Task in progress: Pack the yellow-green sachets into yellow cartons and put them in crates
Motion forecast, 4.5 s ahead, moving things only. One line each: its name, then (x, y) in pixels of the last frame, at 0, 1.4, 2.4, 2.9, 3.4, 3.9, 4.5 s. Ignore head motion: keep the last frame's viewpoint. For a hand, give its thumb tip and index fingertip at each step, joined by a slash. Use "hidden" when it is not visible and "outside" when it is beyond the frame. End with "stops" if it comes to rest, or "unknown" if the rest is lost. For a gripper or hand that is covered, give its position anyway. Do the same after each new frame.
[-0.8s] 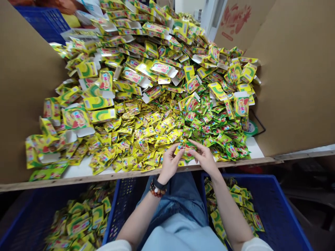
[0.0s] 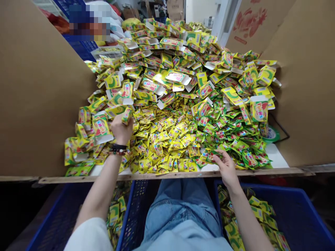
yellow carton: (126, 116) (199, 169) (197, 168) (196, 171) stops
bunch of yellow-green sachets: (214, 153) (207, 159) hidden hidden hidden hidden hidden
left hand: (135, 119)/(132, 119) (203, 170)/(198, 158) (202, 171)/(193, 159) (201, 173)/(195, 161) (200, 176)/(193, 163) (201, 177)/(192, 167) (198, 173)/(194, 159)
right hand: (213, 154)/(213, 151) (205, 160)/(202, 152) (205, 164)/(200, 163) (201, 166)/(199, 165) (195, 173)/(192, 178) (198, 171)/(197, 154) (195, 169)/(189, 159)

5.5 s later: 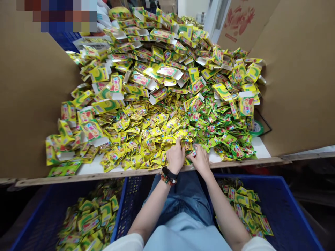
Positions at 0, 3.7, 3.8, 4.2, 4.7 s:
bunch of yellow-green sachets: (189, 151) (184, 144) (189, 142) (204, 145) (208, 155)
yellow carton: hidden hidden (123, 90) (171, 147) (184, 154)
right hand: (190, 154)/(192, 147) (182, 141)/(180, 140) (186, 140)/(185, 140) (203, 142)/(203, 137) (206, 152)/(205, 149)

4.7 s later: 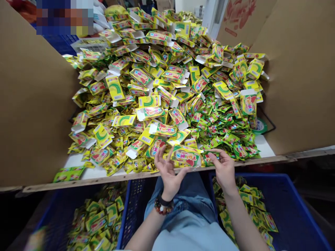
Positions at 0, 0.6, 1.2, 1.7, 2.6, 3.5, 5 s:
bunch of yellow-green sachets: (210, 157) (200, 160) hidden hidden hidden hidden hidden
yellow carton: (186, 158) (192, 165) (191, 165) (188, 164) (207, 178) hidden hidden
bunch of yellow-green sachets: hidden hidden hidden hidden hidden (188, 161) (194, 165)
left hand: (189, 167)/(163, 148) (194, 170)/(191, 157) (195, 168)/(191, 157) (193, 168)/(185, 156) (196, 175)/(189, 158) (178, 155)/(181, 155) (189, 164)/(184, 173)
right hand: (208, 153)/(207, 151) (203, 157)/(200, 156) (196, 159)/(187, 154) (193, 162)/(190, 151) (205, 170)/(199, 165) (193, 160)/(194, 158) (192, 173)/(191, 163)

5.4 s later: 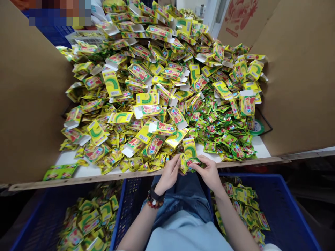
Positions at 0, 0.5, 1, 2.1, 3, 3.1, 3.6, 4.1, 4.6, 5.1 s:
yellow carton: (177, 137) (177, 137) (177, 132) (188, 164) (187, 166) (185, 164) (182, 164) hidden hidden hidden
bunch of yellow-green sachets: (188, 164) (194, 163) (209, 153) (194, 154) hidden hidden hidden hidden hidden hidden
left hand: (182, 159)/(187, 159) (183, 153)/(184, 148) (172, 140)/(174, 132) (191, 170)/(187, 154) (191, 170)/(185, 158) (189, 169)/(182, 155) (185, 167)/(182, 155) (177, 148)/(179, 145) (179, 134)/(181, 133) (189, 148)/(187, 143)
right hand: (189, 164)/(189, 163) (193, 162)/(194, 155) (207, 151)/(210, 149) (192, 151)/(189, 149) (189, 162)/(188, 149) (185, 164)/(180, 154) (182, 165)/(178, 155) (218, 161)/(214, 159) (199, 135)/(194, 130) (190, 148)/(192, 146)

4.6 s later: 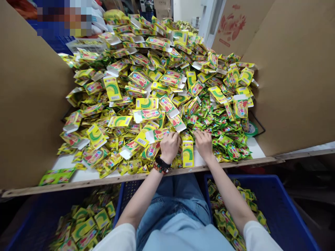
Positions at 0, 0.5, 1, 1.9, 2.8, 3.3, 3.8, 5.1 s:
yellow carton: (159, 135) (159, 135) (159, 135) (186, 163) (181, 166) (181, 165) hidden hidden
bunch of yellow-green sachets: hidden (188, 148) (191, 157) (194, 157) hidden hidden hidden hidden
left hand: (178, 137)/(179, 136) (187, 150)/(185, 146) (181, 152)/(176, 145) (187, 166)/(183, 153) (186, 169)/(178, 157) (187, 168)/(181, 156) (187, 168)/(184, 157) (190, 148)/(192, 151)
right hand: (197, 137)/(191, 133) (188, 150)/(190, 148) (191, 157)/(191, 153) (197, 160)/(193, 156) (185, 164)/(181, 156) (183, 164)/(179, 156) (205, 171)/(203, 171) (192, 155)/(194, 141)

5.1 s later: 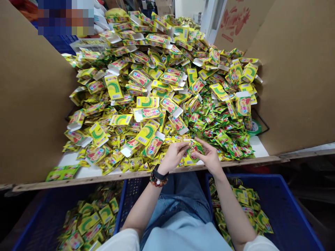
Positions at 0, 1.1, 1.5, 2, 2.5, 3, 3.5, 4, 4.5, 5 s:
yellow carton: (189, 157) (193, 163) (189, 162) (189, 163) (187, 163) (186, 163) hidden hidden hidden hidden
bunch of yellow-green sachets: (194, 149) (204, 158) hidden hidden hidden hidden hidden hidden hidden hidden
bunch of yellow-green sachets: hidden hidden hidden hidden hidden hidden hidden (193, 146) (193, 155) (210, 152)
yellow carton: (178, 125) (178, 125) (178, 125) (178, 125) (178, 125) (178, 125) (178, 125) (178, 125) (178, 125) (187, 132)
left hand: (190, 146)/(192, 149) (194, 166)/(192, 155) (192, 164)/(189, 154) (194, 166)/(188, 156) (191, 166)/(186, 154) (192, 168)/(190, 157) (180, 141)/(182, 142) (182, 144)/(185, 144) (193, 151)/(193, 142) (185, 137)/(190, 128)
right hand: (192, 153)/(194, 139) (202, 156)/(196, 154) (193, 159)/(186, 152) (192, 160)/(194, 145) (187, 160)/(183, 154) (190, 170)/(184, 159) (203, 140)/(198, 134) (197, 143)/(191, 146) (197, 151)/(196, 148) (213, 147)/(211, 146)

